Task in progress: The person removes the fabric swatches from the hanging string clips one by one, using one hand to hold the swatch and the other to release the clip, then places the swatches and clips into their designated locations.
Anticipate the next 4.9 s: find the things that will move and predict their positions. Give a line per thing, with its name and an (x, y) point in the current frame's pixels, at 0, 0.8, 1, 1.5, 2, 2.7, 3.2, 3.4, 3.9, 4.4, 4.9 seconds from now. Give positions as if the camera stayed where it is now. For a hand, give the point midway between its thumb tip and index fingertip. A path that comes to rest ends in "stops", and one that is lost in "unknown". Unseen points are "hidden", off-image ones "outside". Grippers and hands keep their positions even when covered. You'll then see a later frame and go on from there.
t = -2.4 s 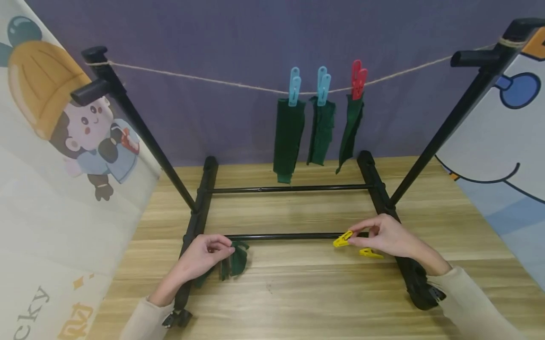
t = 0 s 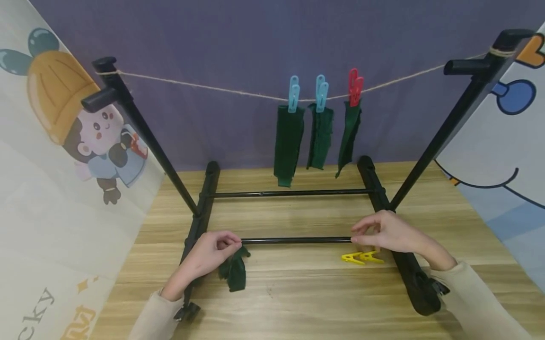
left hand: (241, 246) (243, 238) (243, 235) (249, 230) (254, 222) (260, 214) (258, 210) (258, 207) (263, 201) (268, 195) (270, 184)
right hand: (357, 238) (347, 226) (346, 224) (344, 219) (342, 213) (341, 201) (339, 190) (337, 186) (333, 179) (332, 166) (329, 151)

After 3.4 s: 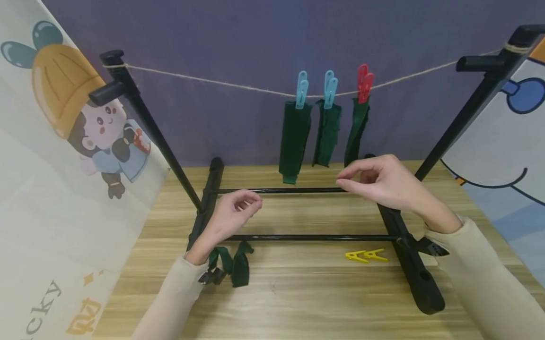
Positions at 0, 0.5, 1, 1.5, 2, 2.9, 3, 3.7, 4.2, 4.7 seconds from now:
left hand: (263, 204) (268, 199) (273, 192) (275, 181) (277, 168) (280, 151) (282, 148) (286, 146) (284, 148) (280, 150)
right hand: (343, 184) (339, 177) (339, 164) (336, 149) (333, 133) (314, 98) (312, 91) (307, 80) (301, 76) (301, 82)

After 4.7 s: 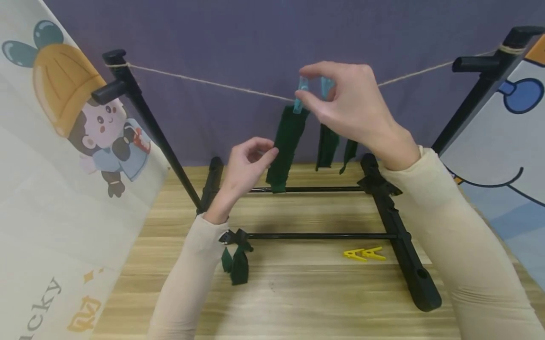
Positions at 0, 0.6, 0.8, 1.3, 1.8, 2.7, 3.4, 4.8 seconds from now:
wide dark green fabric swatch: (286, 148) (286, 150) (284, 148) (278, 150) (275, 166) (271, 172) (271, 176) (270, 184)
light blue clothespin: (301, 95) (301, 101) (301, 100) (301, 99) (305, 95) (308, 102) (310, 126) (311, 155)
left hand: (279, 149) (280, 151) (279, 150) (275, 149) (273, 153) (268, 155) (268, 166) (267, 173)
right hand: (300, 82) (305, 93) (307, 94) (310, 92) (317, 88) (322, 97) (323, 122) (320, 154)

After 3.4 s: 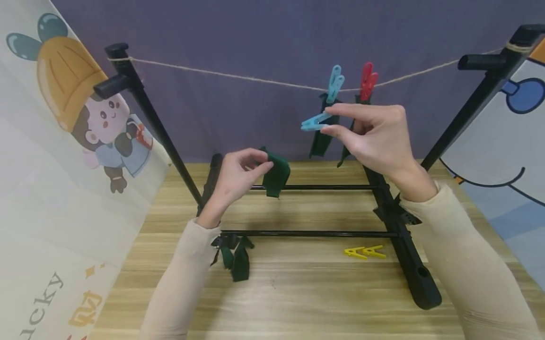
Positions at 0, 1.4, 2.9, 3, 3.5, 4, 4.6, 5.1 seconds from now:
wide dark green fabric swatch: (276, 173) (274, 181) (274, 191) (272, 190) (274, 198) (278, 206) (278, 212) (277, 220)
light blue clothespin: (316, 123) (316, 152) (318, 173) (318, 175) (319, 182) (320, 187) (323, 196) (326, 202)
left hand: (272, 163) (271, 170) (274, 185) (274, 186) (275, 189) (277, 197) (278, 205) (278, 211)
right hand: (329, 119) (325, 151) (327, 172) (327, 173) (327, 180) (329, 186) (332, 194) (335, 200)

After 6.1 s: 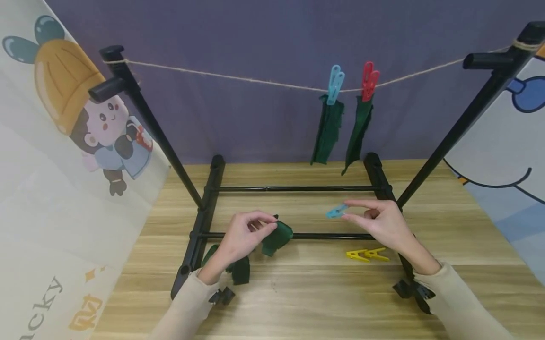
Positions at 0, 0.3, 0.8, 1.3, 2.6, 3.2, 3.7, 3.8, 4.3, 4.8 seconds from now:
wide dark green fabric swatch: (277, 237) (276, 242) (273, 251) (268, 254) (268, 270) stops
light blue clothespin: (337, 212) (340, 215) (343, 220) (349, 229) (363, 253) (367, 265) (364, 266) (363, 266) stops
left hand: (278, 227) (278, 231) (274, 241) (269, 249) (263, 260) (261, 262) (261, 262) (261, 262) (260, 257) (262, 251)
right hand: (347, 212) (350, 215) (354, 220) (360, 228) (374, 252) (378, 266) (377, 269) (376, 268) (371, 256) (370, 241)

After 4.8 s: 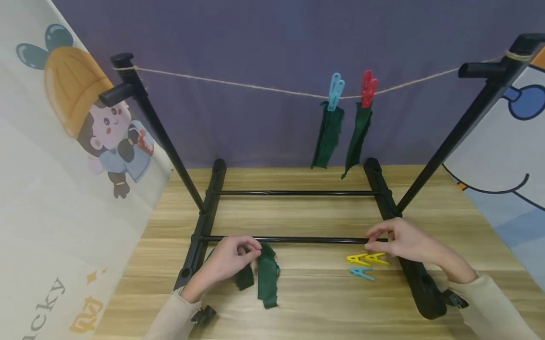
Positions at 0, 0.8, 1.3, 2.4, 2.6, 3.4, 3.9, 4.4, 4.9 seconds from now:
left hand: (263, 254) (262, 251) (262, 247) (266, 237) (267, 235) (276, 229) (282, 224) (285, 216) (287, 208)
right hand: (370, 244) (366, 235) (364, 227) (361, 215) (360, 213) (360, 203) (361, 194) (362, 188) (360, 175)

